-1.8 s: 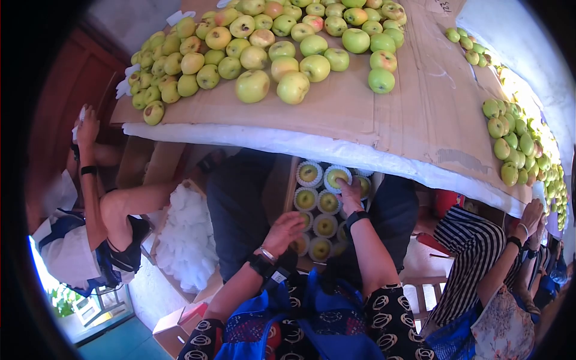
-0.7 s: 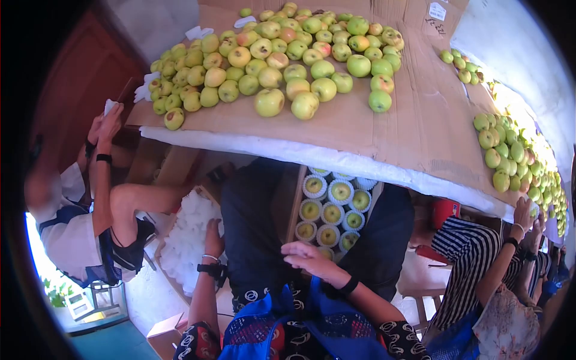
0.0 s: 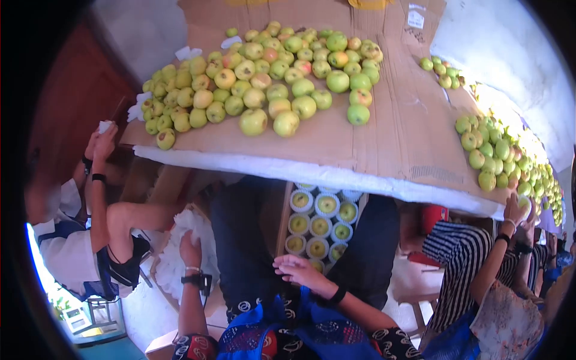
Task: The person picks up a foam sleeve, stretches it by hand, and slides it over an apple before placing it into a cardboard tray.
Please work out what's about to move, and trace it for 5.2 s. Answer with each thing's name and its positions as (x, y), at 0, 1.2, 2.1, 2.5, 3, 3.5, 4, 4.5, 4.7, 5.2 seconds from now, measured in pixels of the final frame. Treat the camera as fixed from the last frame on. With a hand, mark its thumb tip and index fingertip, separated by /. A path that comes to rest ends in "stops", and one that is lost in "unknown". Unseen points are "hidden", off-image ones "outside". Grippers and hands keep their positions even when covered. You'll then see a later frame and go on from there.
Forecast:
white foam net sleeve: (191, 230) (285, 252) (273, 253) (287, 247) (284, 245) (265, 252) (283, 254) (283, 252) (276, 253) (245, 213)
left hand: (197, 241)/(190, 231) (278, 251)/(279, 244) (266, 241)/(263, 242) (272, 245)/(267, 250) (280, 251)/(278, 248) (264, 242)/(271, 240) (275, 247)/(279, 236) (266, 246)/(272, 243) (257, 243)/(263, 237) (237, 223)/(236, 209)
right hand: (281, 268)/(275, 262) (289, 249)/(291, 243) (271, 271)/(278, 263) (294, 242)/(301, 238) (292, 248)/(296, 239) (290, 252)/(295, 239) (287, 249)/(290, 243) (296, 241)/(294, 238) (286, 243)/(283, 241) (364, 119)/(365, 114)

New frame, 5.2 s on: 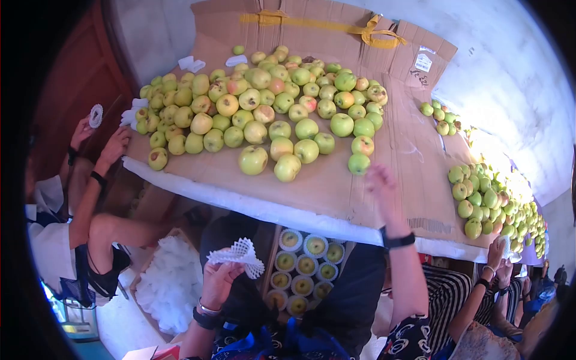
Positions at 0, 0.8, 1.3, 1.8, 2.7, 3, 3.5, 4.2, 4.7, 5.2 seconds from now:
white foam net sleeve: (239, 256) (254, 268) (259, 276) (288, 309) (246, 322) (246, 318) (276, 305) (312, 277) (328, 268) (304, 263)
yellow-green apple: (341, 125) (341, 124) (353, 118) (350, 292) (273, 318) (277, 317) (287, 309) (321, 290) (332, 281) (300, 277)
left hand: (231, 266)/(231, 251) (245, 262)/(256, 255) (255, 270)/(256, 259) (278, 295)/(284, 296) (253, 306)/(259, 305) (238, 296)/(240, 289) (266, 297)/(276, 294) (310, 293)/(311, 288) (316, 293)/(315, 284) (301, 286)/(293, 264)
right hand: (368, 174)/(368, 168) (344, 130)/(360, 111) (345, 134)/(362, 108) (361, 305)/(343, 279) (278, 322)/(266, 310) (282, 323)/(271, 309) (286, 318)/(286, 301) (311, 302)/(337, 276) (316, 291)/(348, 272) (318, 291)/(327, 276)

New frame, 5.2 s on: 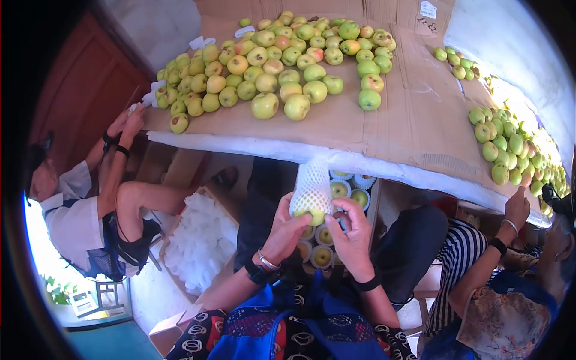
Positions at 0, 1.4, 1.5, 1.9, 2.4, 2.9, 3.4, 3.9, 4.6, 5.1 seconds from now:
white foam net sleeve: (312, 189) (311, 202) (307, 200) (321, 205) (324, 206) (319, 207) (323, 211) (313, 221) (291, 221) (279, 224)
yellow-green apple: (311, 208) (306, 212) (302, 210) (317, 213) (324, 210) (321, 211) (324, 214) (311, 221) (292, 221) (279, 222)
left hand: (309, 213)/(303, 193) (311, 222)/(293, 199) (307, 218)/(291, 198) (314, 219)/(303, 193) (303, 210)/(304, 201) (313, 219)/(312, 215) (326, 235)/(328, 226) (299, 198)/(317, 200) (269, 202)/(296, 200) (257, 200)/(284, 197)
right hand: (327, 219)/(336, 202) (319, 227)/(319, 220) (316, 229)/(319, 217) (312, 228)/(331, 203) (319, 224)/(334, 202) (318, 222)/(328, 206) (324, 222)/(327, 208) (316, 226)/(328, 210) (533, 215)/(539, 211) (493, 291)/(497, 291)

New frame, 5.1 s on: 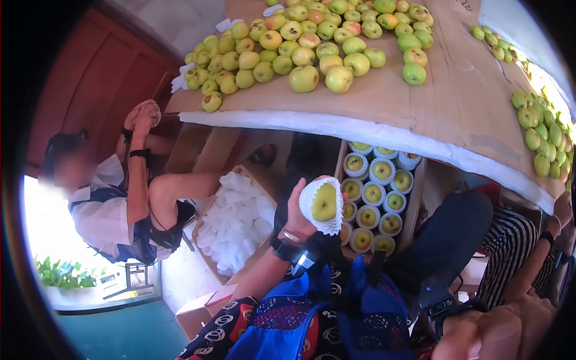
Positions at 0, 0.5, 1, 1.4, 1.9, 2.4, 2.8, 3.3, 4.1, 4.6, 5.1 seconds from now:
white foam net sleeve: (321, 204) (328, 205) (340, 202) (349, 209) (348, 207) (347, 204) (345, 206) (342, 221) (332, 205) (324, 196) (329, 202)
yellow-green apple: (322, 202) (331, 204) (342, 202) (346, 208) (346, 206) (344, 205) (346, 207) (343, 221) (331, 200) (325, 190) (329, 200)
left hand: (298, 179)/(328, 176) (310, 182)/(329, 177) (320, 181)/(342, 176) (329, 185)/(347, 184) (328, 182)/(347, 180) (328, 183)/(342, 182) (340, 193)/(347, 193) (340, 200)/(353, 194) (316, 185)/(335, 188) (302, 181)/(324, 175) (306, 185)/(330, 174)
right hand: (522, 292)/(526, 293) (536, 323)/(533, 323) (396, 227)/(395, 213) (352, 224)/(363, 198) (350, 219)/(360, 196) (357, 214)/(363, 186) (346, 218)/(351, 188) (354, 210)/(357, 197) (346, 221)/(352, 206) (339, 220)/(344, 212) (353, 207)/(351, 202)

